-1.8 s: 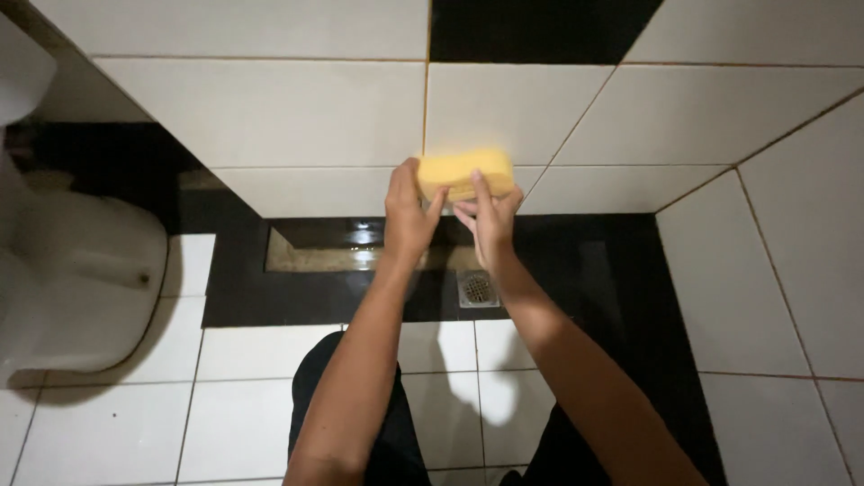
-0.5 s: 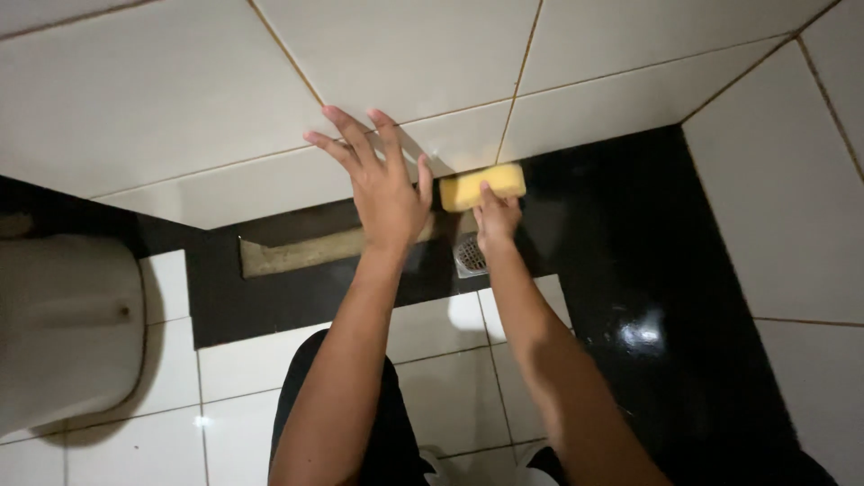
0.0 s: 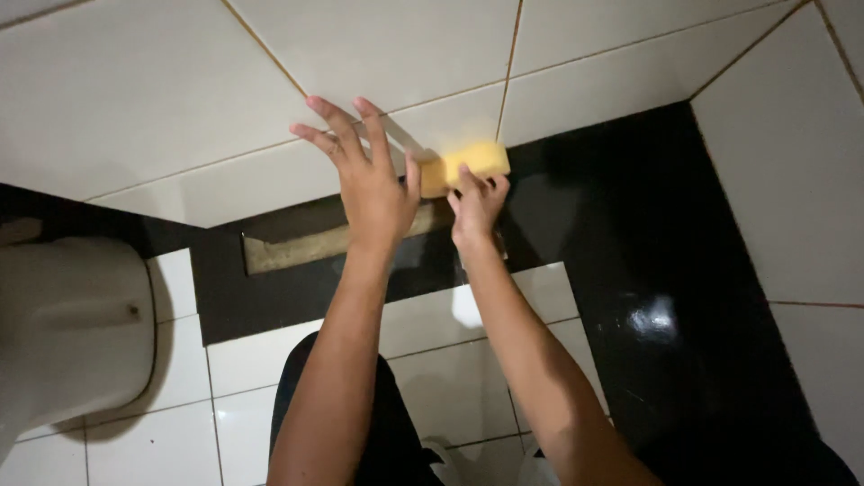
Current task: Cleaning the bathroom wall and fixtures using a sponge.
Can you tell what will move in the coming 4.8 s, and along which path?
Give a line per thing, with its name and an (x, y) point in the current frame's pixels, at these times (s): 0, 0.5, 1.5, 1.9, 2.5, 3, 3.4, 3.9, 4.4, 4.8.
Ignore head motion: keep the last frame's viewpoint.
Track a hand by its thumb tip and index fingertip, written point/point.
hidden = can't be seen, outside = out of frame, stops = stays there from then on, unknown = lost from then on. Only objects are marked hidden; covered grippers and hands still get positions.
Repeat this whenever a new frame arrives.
yellow sponge: (463, 170) (460, 184) (351, 142) (113, 71) (45, 130) outside outside (87, 222) outside (193, 236)
left hand: (408, 151)/(364, 96) (403, 149)/(377, 90) (299, 152)/(284, 154) (130, 160)/(142, 160) (102, 186)/(45, 175) (102, 214)/(29, 201) (128, 207)/(95, 191) (165, 220)/(159, 205) (196, 250)/(200, 233) (207, 280)/(225, 251)
right hand: (463, 164)/(492, 168) (463, 195)/(474, 186) (352, 136)/(408, 133) (101, 113)/(110, 28) (141, 150)/outside outside outside (127, 234)/(91, 231) (47, 245)/outside (217, 242)/(189, 242)

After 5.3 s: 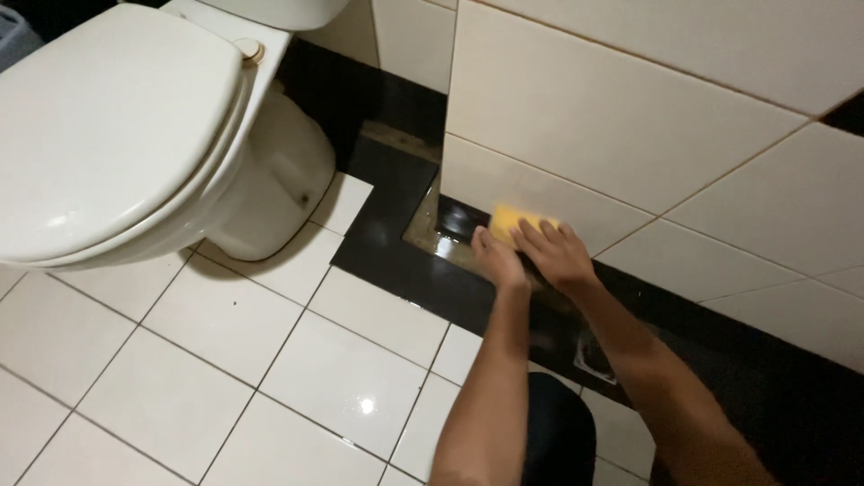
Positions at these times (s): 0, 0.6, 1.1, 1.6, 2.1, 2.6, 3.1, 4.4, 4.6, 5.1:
yellow sponge: (518, 224) (555, 131) (524, 177) (470, 228) (458, 236) (465, 239) (522, 260) (582, 1) outside outside
left hand: (480, 225)/(480, 228) (472, 211)/(467, 208) (539, 186)/(476, 177) (466, 228)/(447, 227) (450, 236)/(445, 233) (456, 238)/(443, 239) (511, 257)/(504, 263) (592, 43)/outside (634, 1)/outside outside
right hand: (525, 242)/(510, 229) (556, 159)/(553, 137) (562, 195)/(553, 159) (627, 154)/(636, 106) (642, 151)/(652, 107) (621, 156)/(629, 116) (624, 152)/(634, 110) (638, 146)/(660, 82) (642, 74)/outside outside

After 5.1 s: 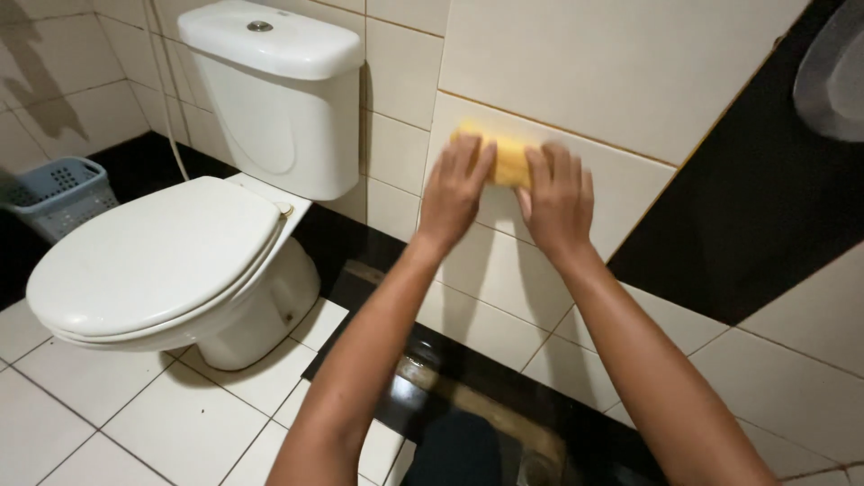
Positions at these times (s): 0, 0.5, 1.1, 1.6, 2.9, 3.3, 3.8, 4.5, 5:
yellow sponge: (502, 158) (521, 165) (651, 139) (642, 140) (621, 145) (612, 115) outside outside outside
left hand: (480, 168)/(494, 148) (506, 170)/(513, 162) (626, 169)/(646, 125) (608, 158)/(621, 122) (599, 154)/(606, 130) (579, 114)/(589, 92) outside outside outside
right hand: (518, 188)/(530, 150) (543, 197)/(548, 177) (675, 161)/(682, 151) (675, 160)/(675, 151) (639, 160)/(640, 168) (630, 136)/(645, 117) (626, 24)/outside outside outside

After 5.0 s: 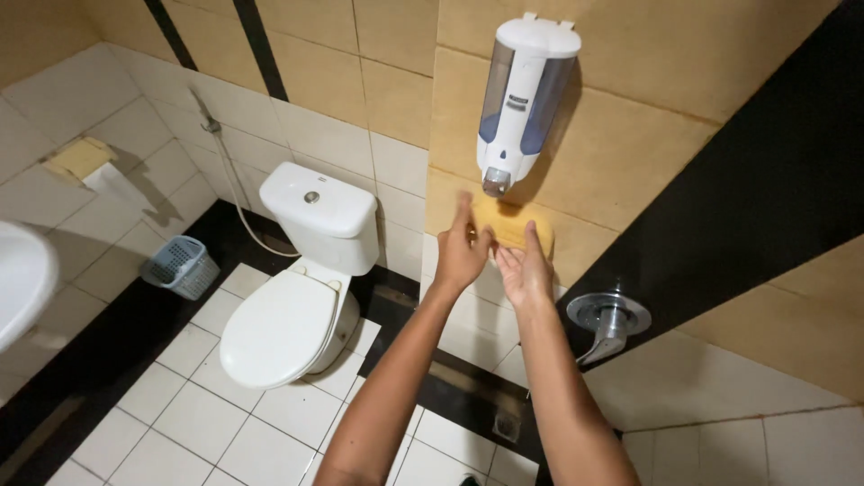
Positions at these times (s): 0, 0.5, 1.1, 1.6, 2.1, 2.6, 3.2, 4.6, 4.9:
yellow sponge: (512, 225) (531, 210) (481, 210) (444, 218) (453, 138) (435, 108) (449, 63) (463, 157) (490, 175)
left hand: (487, 233)/(466, 195) (499, 197)/(480, 196) (448, 204)/(441, 205) (428, 207)/(419, 208) (433, 131)/(426, 101) (425, 107)/(422, 88) (428, 69)/(425, 35) (450, 159)/(444, 147) (473, 177)/(460, 149)
right hand: (534, 214)/(524, 238) (547, 204)/(556, 217) (492, 207)/(511, 224) (464, 222)/(461, 232) (470, 177)/(459, 170) (419, 141)/(432, 127) (403, 135)/(418, 112) (451, 203)/(476, 184) (477, 200)/(503, 189)

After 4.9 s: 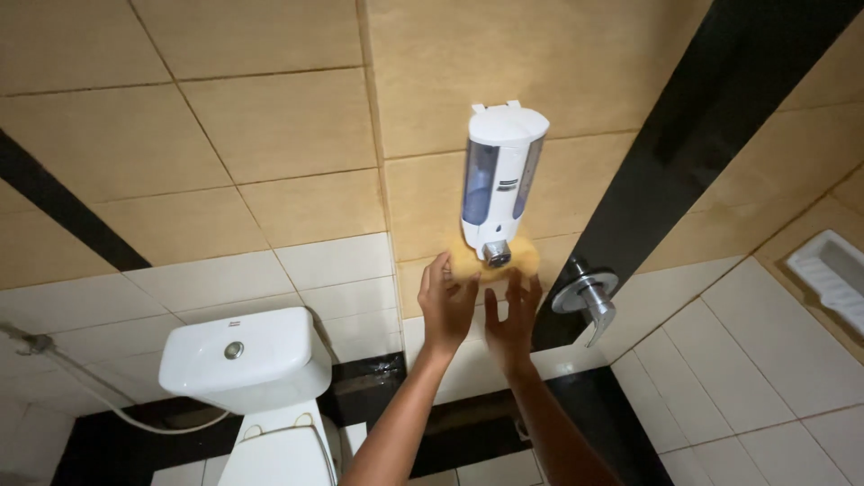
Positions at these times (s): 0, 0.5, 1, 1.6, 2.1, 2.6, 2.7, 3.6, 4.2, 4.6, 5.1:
yellow sponge: (494, 262) (558, 215) (592, 155) (618, 127) (678, 78) (727, 85) (724, 84) (518, 86) (509, 17) outside (636, 33)
left hand: (482, 274)/(452, 253) (533, 262)/(510, 264) (591, 209)/(582, 221) (609, 198)/(610, 187) (649, 151)/(622, 127) (690, 132)/(694, 74) (686, 122)/(691, 69) (483, 138)/(442, 72) (457, 58)/outside (516, 20)/outside (605, 76)/(600, 14)
right hand: (485, 291)/(513, 269) (546, 248)/(570, 216) (593, 189)/(603, 151) (613, 173)/(633, 127) (652, 115)/(712, 68) (709, 122)/(740, 106) (711, 116)/(741, 101) (548, 110)/(595, 75) (549, 38)/outside outside (672, 45)/(696, 11)

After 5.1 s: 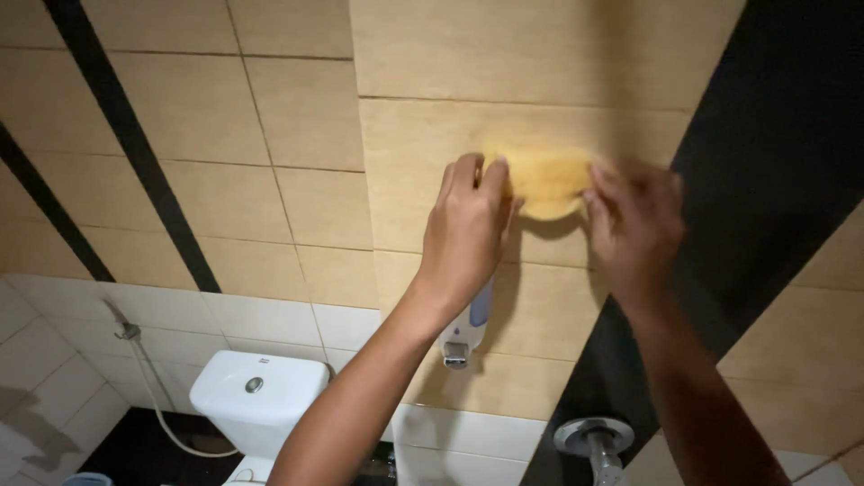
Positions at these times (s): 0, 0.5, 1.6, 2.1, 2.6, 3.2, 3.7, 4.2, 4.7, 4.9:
yellow sponge: (543, 180) (613, 193) (587, 132) (484, 152) (398, 182) (361, 220) (367, 212) (384, 233) (393, 304) (393, 311)
left hand: (517, 206)/(503, 165) (581, 201)/(575, 171) (547, 144)/(537, 113) (445, 163)/(430, 136) (376, 204)/(353, 166) (394, 237)/(335, 180) (384, 227)/(342, 187) (395, 251)/(376, 216) (393, 328)/(378, 283) (393, 336)/(376, 290)
right hand: (584, 191)/(593, 171) (619, 227)/(646, 196) (595, 148)/(618, 123) (498, 181)/(512, 145) (428, 203)/(436, 180) (373, 250)/(372, 232) (378, 251)/(379, 226) (386, 273)/(385, 258) (396, 334)/(399, 327) (401, 340)/(402, 334)

